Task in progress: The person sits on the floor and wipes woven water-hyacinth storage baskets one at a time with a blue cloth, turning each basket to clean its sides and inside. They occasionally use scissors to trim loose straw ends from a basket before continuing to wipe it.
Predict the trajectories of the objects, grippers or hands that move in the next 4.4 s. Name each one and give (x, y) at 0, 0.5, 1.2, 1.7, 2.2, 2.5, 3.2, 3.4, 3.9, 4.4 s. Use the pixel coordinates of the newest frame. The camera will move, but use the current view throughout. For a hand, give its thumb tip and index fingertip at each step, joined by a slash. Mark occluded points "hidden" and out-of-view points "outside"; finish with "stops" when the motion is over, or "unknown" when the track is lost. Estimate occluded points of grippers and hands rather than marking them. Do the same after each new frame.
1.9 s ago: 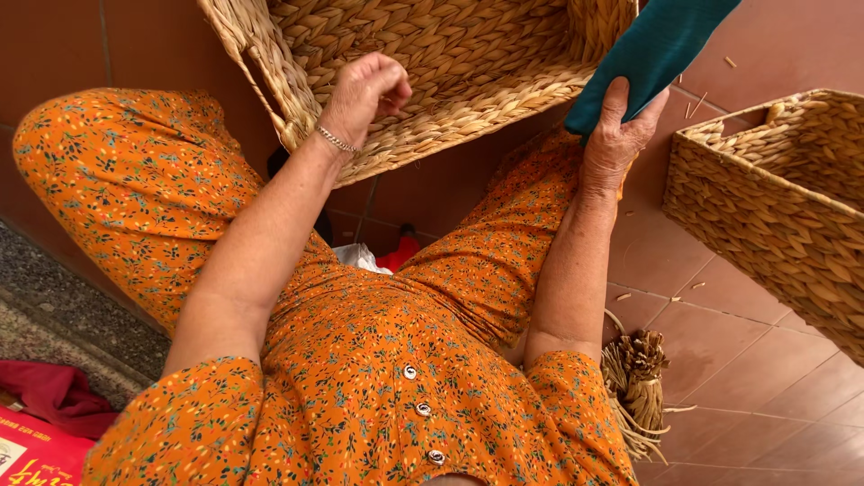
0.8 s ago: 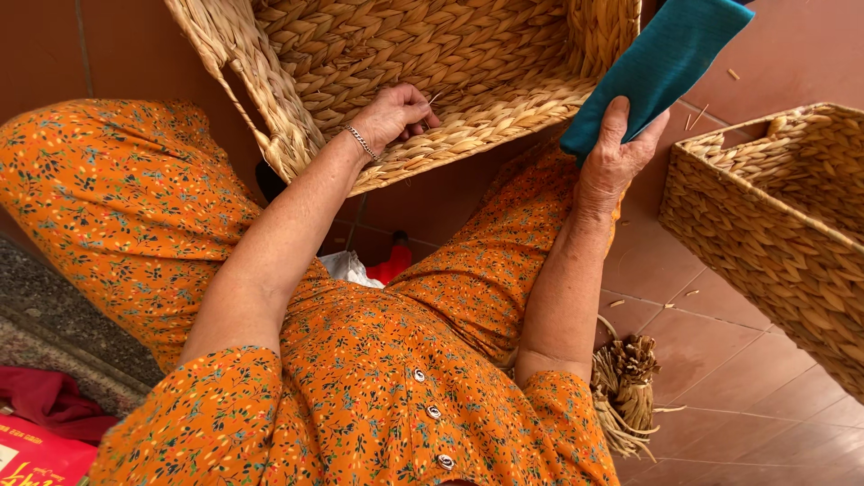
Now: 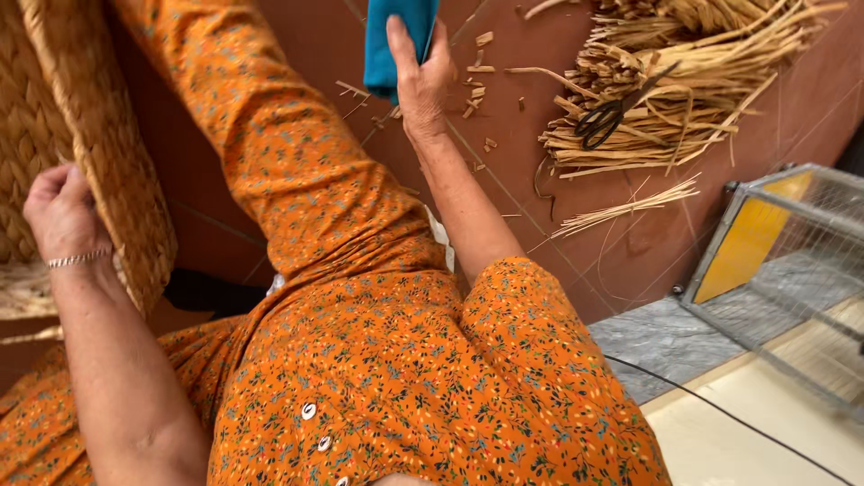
black scissors: (618, 108) (633, 113) (628, 92) (627, 98) outside outside outside outside outside (267, 15)
left hand: (79, 158)/(78, 155) (75, 179)/(66, 179) (86, 167)/(81, 166) (83, 157)/(89, 152) (56, 142)/(66, 145) (51, 145)/(57, 151) (51, 138)/(60, 144) (38, 137)/(48, 141) outside outside
right hand: (396, 26)/(404, 14) (595, 133)/(612, 131) (587, 99)/(609, 96) (611, 79)/(629, 74) (81, 129)/outside outside (9, 149)/outside (1, 138)/outside outside outside

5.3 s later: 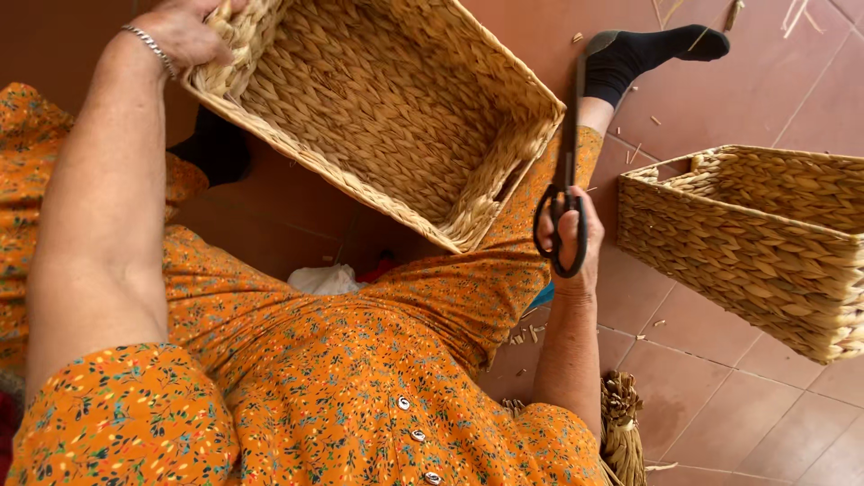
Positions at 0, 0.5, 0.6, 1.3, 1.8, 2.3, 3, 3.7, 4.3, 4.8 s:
black scissors: (564, 182) (552, 131) (552, 121) (532, 52) (511, 25) (506, 32) (612, 212) (597, 243) (578, 243) (576, 230)
large woven basket: (378, 108) (405, 96) stops
left hand: (234, 55)/(239, 15) outside outside outside outside outside (436, 182)/(419, 185) (480, 172)/(479, 181) (522, 125)/(529, 116) (491, 100)/(483, 87)
right hand: (574, 212)/(557, 188) (568, 137)/(545, 130) (566, 124)/(544, 117) (548, 44)/(545, 88) (517, 14)/(518, 58) (506, 30)/(511, 69) (607, 226)/(596, 221) (605, 263)/(596, 231) (594, 267)/(570, 252) (588, 254)/(571, 223)

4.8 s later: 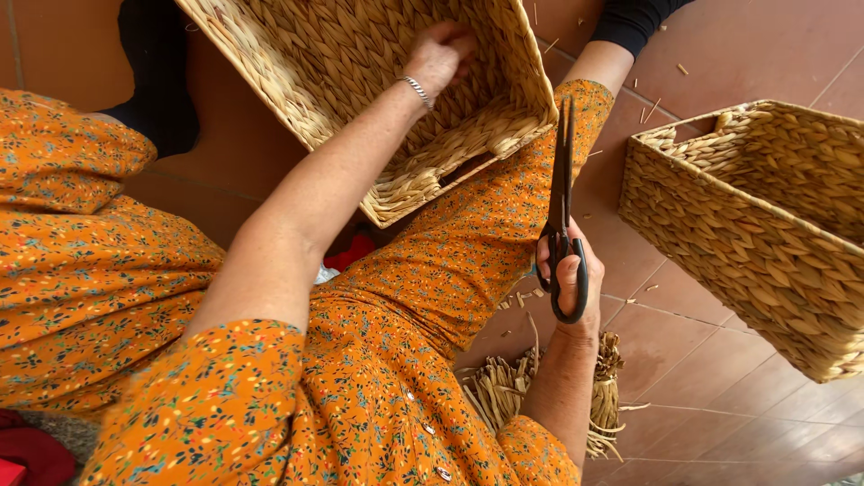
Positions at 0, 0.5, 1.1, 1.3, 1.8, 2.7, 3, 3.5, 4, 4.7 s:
black scissors: (560, 223) (546, 132) (525, 75) (537, 72) (528, 70) (518, 161) (520, 187) (517, 166) (529, 154) (547, 318)
large woven basket: (378, 81) (378, 81) (378, 81) (378, 81) (378, 81) (378, 81) (378, 81) (378, 81) (378, 81) (396, 53)
left hand: (473, 39)/(464, 19) (496, 10)/(498, 4) (491, 29)/(493, 40) (490, 22)/(494, 30) (488, 20)/(485, 24) (397, 175)/(413, 155) (380, 179)/(413, 142) (422, 153)/(419, 140) (468, 159)/(439, 169) (458, 181)/(448, 156)
right hand: (570, 259)/(557, 208) (568, 150)/(562, 186) (557, 67)/(554, 127) (563, 74)/(571, 137) (537, 81)/(550, 133) (522, 221)/(551, 171) (520, 241)/(548, 190) (515, 213)/(541, 169) (524, 191)/(550, 153) (539, 297)/(547, 296)

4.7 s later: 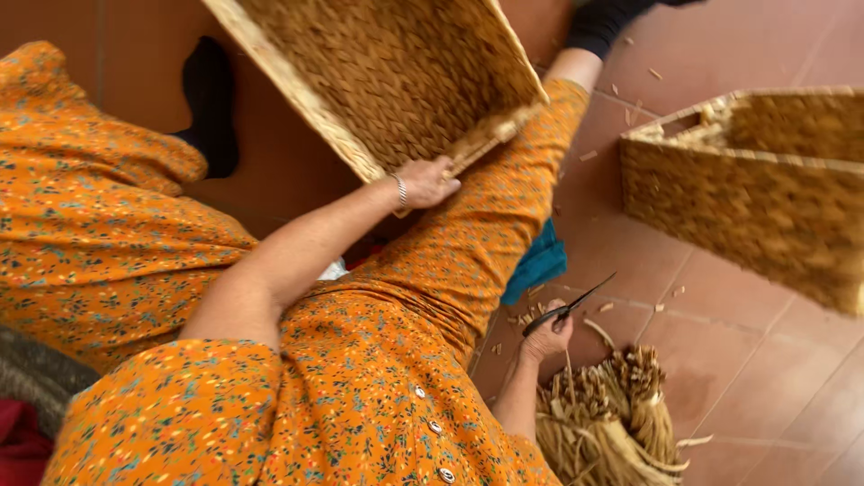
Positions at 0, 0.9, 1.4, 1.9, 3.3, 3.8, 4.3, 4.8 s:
blue cloth: (537, 262) (537, 262) (524, 277) (615, 275) (465, 202) (401, 227) outside outside
black scissors: (564, 309) (518, 347) stops
large woven basket: (391, 74) (332, 134) (333, 123) (333, 96) (308, 21) (308, 21) outside outside
left hand: (459, 184)/(448, 168) (247, 140)/(277, 103) unknown
right hand: (557, 298)/(566, 299) (487, 274)/(531, 292) (522, 279)/(536, 287) (621, 324)/(637, 287) (431, 242)/(480, 202) (386, 270)/(471, 200) (481, 55)/outside (517, 26)/outside

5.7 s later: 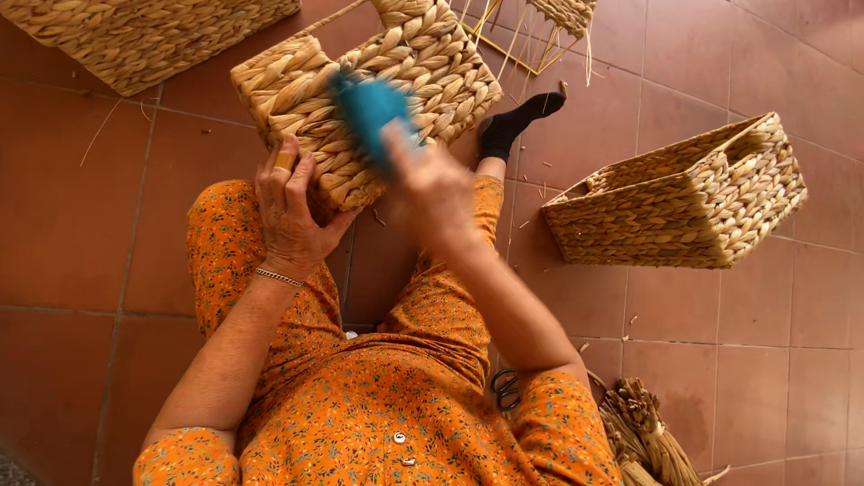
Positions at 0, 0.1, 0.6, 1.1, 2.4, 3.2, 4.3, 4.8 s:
blue cloth: (374, 121) (313, 182) (516, 142) (438, 199) (453, 127) (418, 129) (374, 190) (714, 261)
large woven basket: (367, 101) (366, 98) (367, 120) (360, 125) (348, 166) (345, 186) (325, 179) (323, 169)
left hand: (362, 204)/(308, 157) (350, 202)/(295, 154) (369, 209)/(318, 147) (392, 49)/(356, 55) (223, 196)/(236, 171) (221, 222)/(197, 214) (171, 214)/(177, 203) (156, 208)/(140, 203)
right hand: (404, 174)/(394, 119) (357, 231)/(343, 184) (520, 143)/(518, 135) (438, 187)/(436, 183) (442, 157)/(467, 128) (430, 170)/(422, 137) (401, 226)/(398, 191) (701, 259)/(728, 262)

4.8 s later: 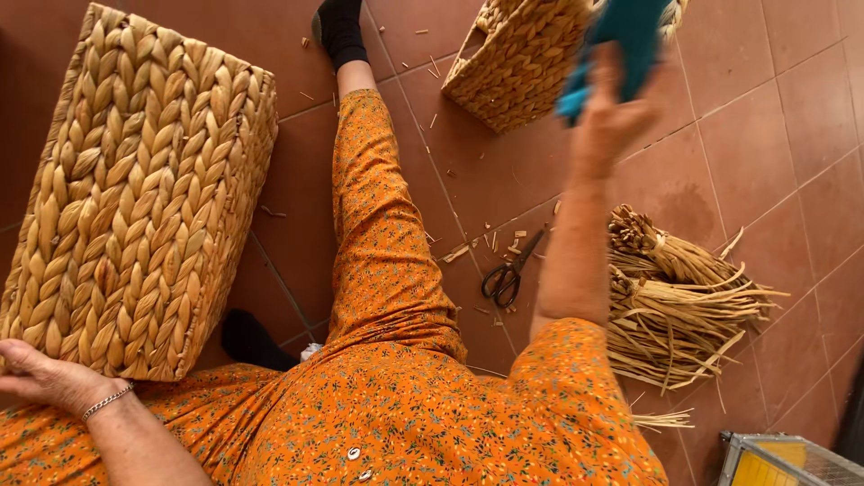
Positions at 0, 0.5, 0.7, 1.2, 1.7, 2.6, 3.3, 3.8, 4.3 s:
blue cloth: (618, 47) (594, 25) (560, 17) (429, 122) (363, 237) (520, 228) (542, 183) (570, 115) (378, 84)
large woven basket: (142, 196) (140, 197) (137, 194) (164, 203) stops
narrow woven basket: (527, 57) (527, 57) (545, 64) (600, 79) (516, 137) (551, 102) (522, 94) (526, 61) (533, 16)
left hand: outside outside outside (27, 313)/outside (463, 119)/(434, 69) (472, 60)/(471, 81) (433, 153)/(406, 150) (447, 106)/(429, 69) (231, 262)/(233, 252)
right hand: (601, 54)/(636, 38) (622, 5)/outside (553, 21)/outside (457, 158)/(472, 130) (378, 258)/(381, 225) (529, 227)/(512, 206) (540, 192)/(547, 188) (574, 123)/(567, 119) (388, 108)/(400, 77)

